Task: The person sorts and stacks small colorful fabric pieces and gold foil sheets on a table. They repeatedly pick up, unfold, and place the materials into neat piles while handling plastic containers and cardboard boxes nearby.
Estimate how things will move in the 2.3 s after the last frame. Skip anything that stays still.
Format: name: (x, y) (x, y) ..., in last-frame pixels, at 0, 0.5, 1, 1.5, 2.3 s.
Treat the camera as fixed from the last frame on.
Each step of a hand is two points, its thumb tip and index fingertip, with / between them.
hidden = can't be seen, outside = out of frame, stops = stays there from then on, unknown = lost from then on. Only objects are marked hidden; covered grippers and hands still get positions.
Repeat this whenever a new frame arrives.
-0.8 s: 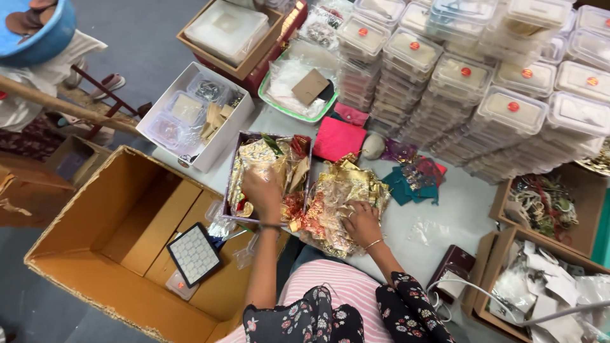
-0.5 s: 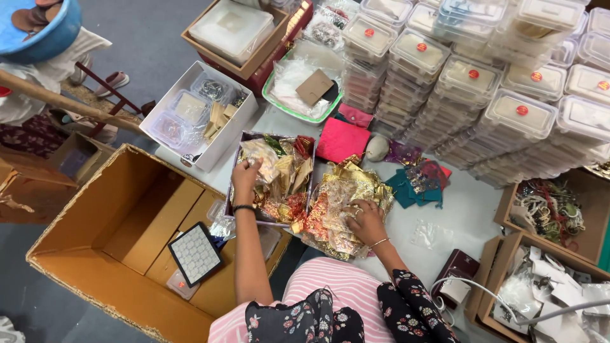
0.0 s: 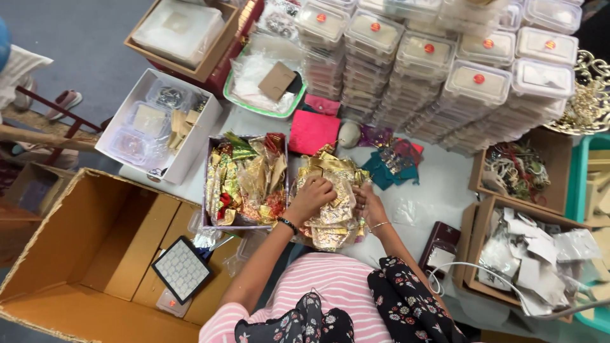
pale gold patterned foil pouch: (335, 197) (343, 189) (344, 187) (339, 187) (324, 190)
beige gold fabric pouch: (275, 172) (275, 172) (275, 172) (275, 172) (262, 161)
left hand: (325, 197)/(331, 194) (328, 201)/(338, 188) (324, 200)/(340, 184) (337, 188)/(336, 176) (264, 174)/(264, 173)
right hand: (365, 186)/(350, 191) (362, 188)/(355, 189) (352, 200)/(349, 200) (346, 210)/(344, 214) (328, 210)/(322, 195)

